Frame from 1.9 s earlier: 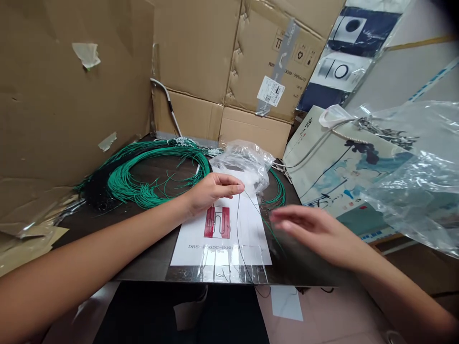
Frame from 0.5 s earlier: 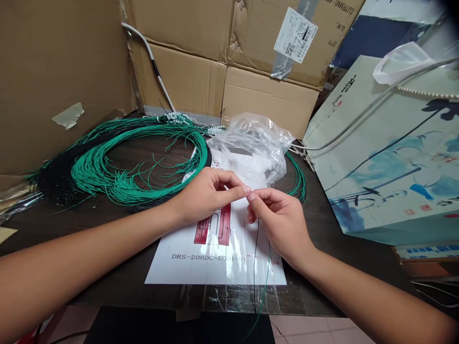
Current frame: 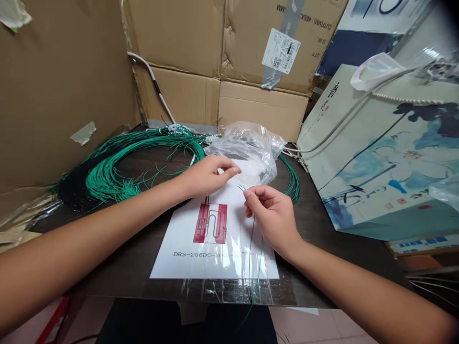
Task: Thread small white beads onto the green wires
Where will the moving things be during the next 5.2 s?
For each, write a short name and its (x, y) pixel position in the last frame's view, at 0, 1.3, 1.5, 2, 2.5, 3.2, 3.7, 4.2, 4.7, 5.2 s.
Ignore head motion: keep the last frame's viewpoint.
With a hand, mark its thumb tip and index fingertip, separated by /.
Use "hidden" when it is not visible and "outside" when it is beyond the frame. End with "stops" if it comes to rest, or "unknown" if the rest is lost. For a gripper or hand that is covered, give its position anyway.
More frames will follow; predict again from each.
pair of thin green and black wires: (255, 248) (261, 245) (265, 253) (259, 248) (258, 247) stops
small white bead: hidden (244, 176) (233, 186) (237, 203) (238, 205) (240, 204) (240, 200) stops
left hand: (241, 173)/(242, 180) (246, 180)/(243, 176) (235, 189)/(233, 183) (238, 204)/(235, 196) (239, 203)/(236, 193) (240, 203)/(237, 192) (239, 201)/(240, 185) (240, 199)/(241, 194) (238, 201)/(235, 199) (238, 202)/(229, 200)
right hand: (244, 192)/(244, 200) (255, 184)/(253, 192) (250, 195)/(249, 202) (243, 206)/(244, 211) (244, 208)/(247, 215) (242, 209)/(245, 214) (241, 205)/(242, 210) (241, 204)/(239, 207) (242, 203)/(241, 205) (246, 206)/(249, 213)

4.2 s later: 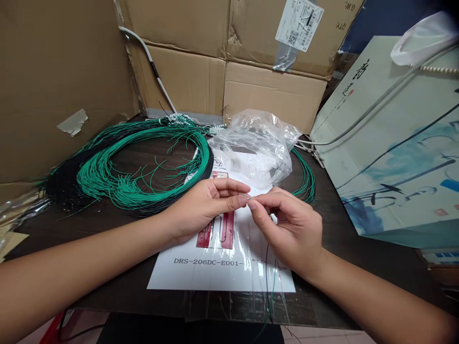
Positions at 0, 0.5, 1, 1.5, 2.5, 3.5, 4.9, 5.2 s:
pair of thin green and black wires: (271, 262) (270, 259) (272, 261) (273, 259) (272, 263) (259, 257) (275, 261) (276, 253)
small white bead: (249, 198) (249, 198) (248, 201) (249, 203) (252, 209) (239, 190) hidden hidden
left hand: (251, 200)/(250, 193) (249, 203)/(244, 200) (248, 203)/(237, 202) (248, 207)/(232, 207) (251, 213)/(237, 210) (243, 190)/(229, 183) (254, 169)/(257, 171) (258, 175)/(257, 172)
right hand: (252, 205)/(249, 210) (253, 205)/(252, 208) (258, 209)/(261, 217) (256, 212)/(262, 224) (256, 212)/(263, 226) (244, 202)/(245, 201) (259, 201)/(258, 205) (268, 188)/(268, 194)

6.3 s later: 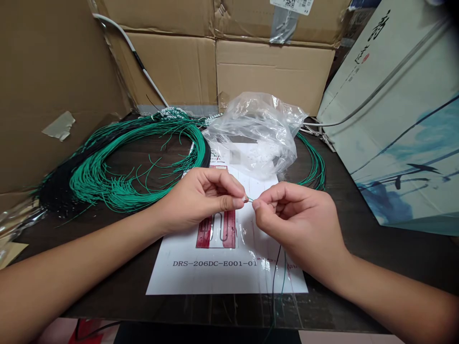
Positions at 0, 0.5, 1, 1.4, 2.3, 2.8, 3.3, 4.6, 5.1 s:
left hand: (246, 204)/(240, 201) (248, 205)/(242, 203) (249, 198)/(245, 195) (250, 201)/(240, 194) (247, 205)/(244, 193) (246, 205)/(245, 191) (246, 206)/(244, 194) (247, 196)/(232, 182) (249, 201)/(234, 186)
right hand: (252, 207)/(259, 216) (252, 208)/(259, 217) (255, 207)/(262, 215) (255, 208)/(261, 216) (255, 210)/(262, 219) (257, 207)/(264, 217) (259, 208)/(268, 220) (256, 203)/(264, 212) (254, 208)/(262, 213)

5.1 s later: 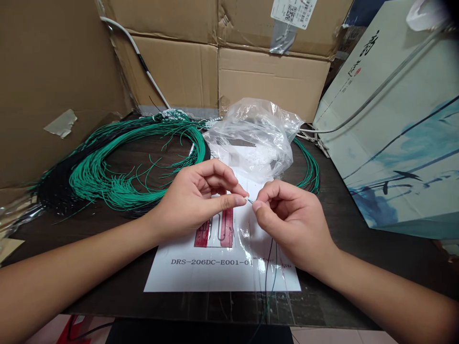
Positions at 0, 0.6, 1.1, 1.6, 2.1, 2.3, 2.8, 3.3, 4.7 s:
pair of thin green and black wires: (273, 258) (274, 258) (273, 259) (273, 260) (274, 260) (274, 260) (265, 257) (257, 256) (264, 260)
small white bead: (247, 199) (248, 201) (248, 203) (248, 201) (248, 201) (249, 201) (247, 200) (257, 226) (263, 237)
left hand: (247, 201)/(234, 187) (247, 204)/(236, 192) (247, 206)/(236, 192) (247, 205)/(236, 191) (247, 204)/(236, 191) (247, 204)/(236, 191) (246, 206)/(238, 186) (240, 194)/(239, 188) (238, 195)/(233, 182)
right hand: (252, 208)/(259, 213) (254, 206)/(262, 213) (255, 210)/(264, 215) (255, 212)/(264, 217) (254, 211)/(263, 217) (254, 211)/(264, 217) (247, 207)/(252, 213) (241, 202)/(243, 205) (236, 197)/(239, 204)

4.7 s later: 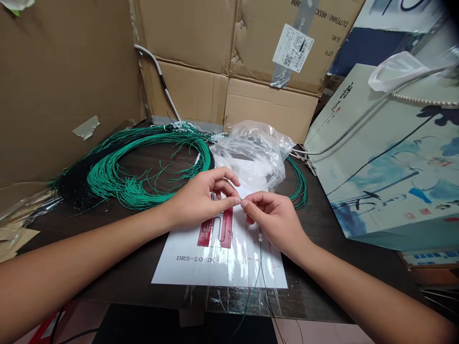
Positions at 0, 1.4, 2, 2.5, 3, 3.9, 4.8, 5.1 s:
pair of thin green and black wires: (260, 256) (265, 264) (278, 264) (275, 255) (275, 255) (276, 257) stops
small white bead: (260, 237) (265, 241) (279, 240) hidden hidden hidden hidden hidden
small white bead: hidden hidden (246, 193) (249, 201) (248, 200) (249, 202) (252, 205) (250, 200)
left hand: (241, 201)/(237, 190) (248, 166)/(253, 164) (249, 194)/(240, 190) (250, 201)/(244, 195) (249, 201)/(243, 193) (250, 204)/(242, 196) (253, 207)/(245, 198) (250, 203)/(241, 194)
right hand: (240, 203)/(241, 209) (244, 206)/(246, 211) (256, 196)/(258, 207) (254, 205)/(258, 212) (253, 206)/(258, 215) stops

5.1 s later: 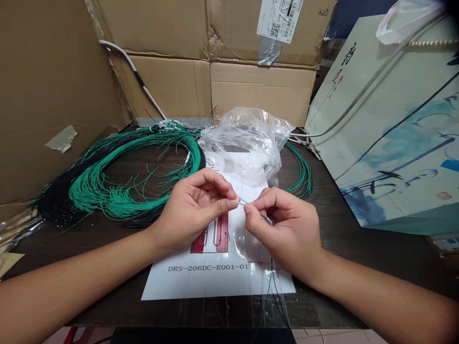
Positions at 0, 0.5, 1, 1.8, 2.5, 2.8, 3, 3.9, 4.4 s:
pair of thin green and black wires: (273, 269) (273, 269) (274, 270) (271, 269) (263, 263) (263, 259) (260, 262) (258, 268) (254, 267)
small white bead: hidden hidden hidden hidden (261, 241) (262, 242) (260, 252) (258, 259) (254, 258)
left hand: (240, 203)/(227, 194) (239, 204)/(226, 193) (240, 205)/(227, 193) (243, 207)/(228, 191) (241, 198)/(234, 187) (237, 192)/(225, 183) (238, 194)/(225, 187) (241, 199)/(228, 197) (240, 199)/(228, 174)
right hand: (245, 210)/(252, 219) (245, 210)/(253, 220) (244, 211)/(254, 223) (242, 208)/(246, 218) (237, 201)/(239, 208) (244, 197)/(244, 204) (244, 203)/(245, 210) (243, 207)/(249, 220) (237, 207)/(237, 209)

